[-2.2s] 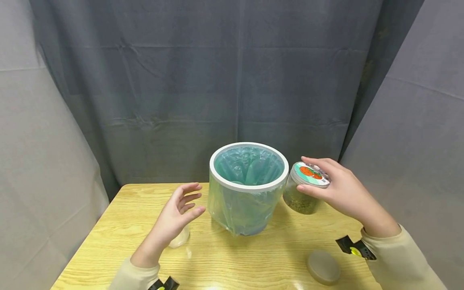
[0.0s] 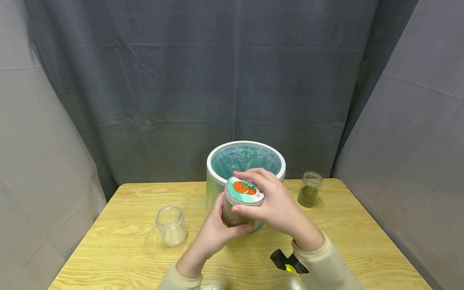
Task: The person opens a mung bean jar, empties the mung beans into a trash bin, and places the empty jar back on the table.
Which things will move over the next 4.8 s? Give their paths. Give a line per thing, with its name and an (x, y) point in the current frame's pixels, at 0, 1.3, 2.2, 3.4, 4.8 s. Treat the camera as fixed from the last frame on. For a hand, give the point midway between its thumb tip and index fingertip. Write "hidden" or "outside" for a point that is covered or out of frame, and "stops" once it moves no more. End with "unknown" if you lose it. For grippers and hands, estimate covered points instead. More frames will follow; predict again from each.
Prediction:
clear mung bean jar: (240, 206) (235, 221) (237, 241) (238, 247) (235, 247)
jar lid with orange and teal label: (244, 191) (246, 210) (251, 234) (253, 240) (251, 239)
left hand: (250, 204) (245, 220) (247, 240) (247, 244) (245, 245)
right hand: (239, 190) (244, 209) (249, 229) stops

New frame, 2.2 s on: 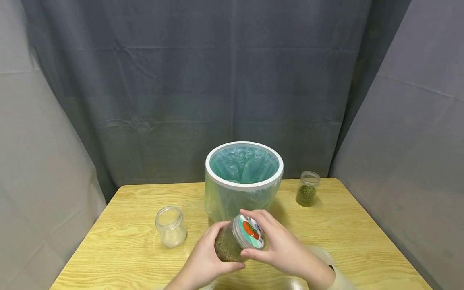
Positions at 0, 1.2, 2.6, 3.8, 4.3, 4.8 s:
clear mung bean jar: (236, 240) (237, 246) (234, 246) stops
jar lid with orange and teal label: (249, 233) (251, 239) (249, 239) (249, 242) stops
left hand: (246, 239) (245, 243) (243, 244) (244, 247) (244, 249) (240, 243)

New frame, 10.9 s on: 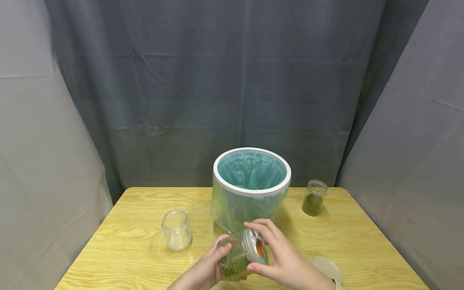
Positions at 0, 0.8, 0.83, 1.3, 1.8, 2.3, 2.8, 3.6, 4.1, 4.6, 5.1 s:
right hand: (251, 241) (255, 239) (256, 238) (258, 234) (257, 242) (257, 249) (258, 242) (258, 235) (256, 239) (256, 246) (257, 248)

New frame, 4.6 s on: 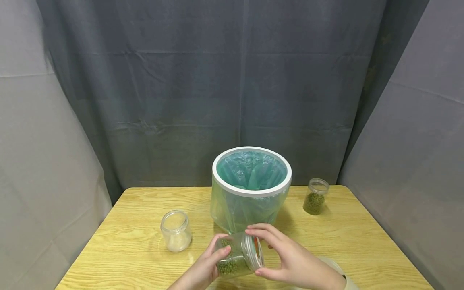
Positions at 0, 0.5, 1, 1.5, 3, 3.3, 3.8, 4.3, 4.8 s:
clear mung bean jar: (236, 255) (236, 255) (236, 254) (236, 255) (236, 252) (235, 250) (233, 247) (229, 246) (228, 248)
jar lid with orange and teal label: (253, 252) (253, 252) (253, 249) (254, 252) (266, 242) (271, 239) (282, 234) (295, 230) (304, 230)
right hand: (256, 248) (258, 250) (260, 237) (258, 245) (268, 238) (272, 235) (282, 229) (292, 226) (301, 228)

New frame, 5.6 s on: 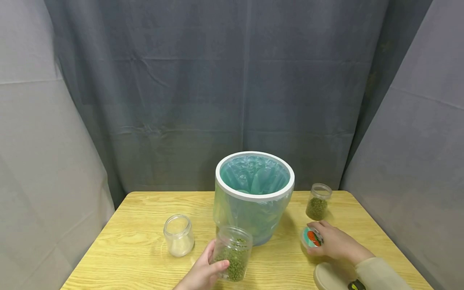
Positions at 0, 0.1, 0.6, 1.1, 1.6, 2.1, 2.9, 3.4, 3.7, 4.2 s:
clear mung bean jar: (233, 254) (233, 254) (233, 255) (232, 256) (232, 256) (231, 256) (228, 252) (220, 240) (212, 229) (206, 214)
left hand: (232, 244) (232, 245) (232, 245) (234, 246) (234, 247) (234, 246) (226, 243) (223, 231) (214, 223) (208, 209)
right hand: (311, 234) (311, 235) (312, 237) (312, 238) (312, 241) (312, 241) (310, 227) (311, 208) (310, 198) (308, 184)

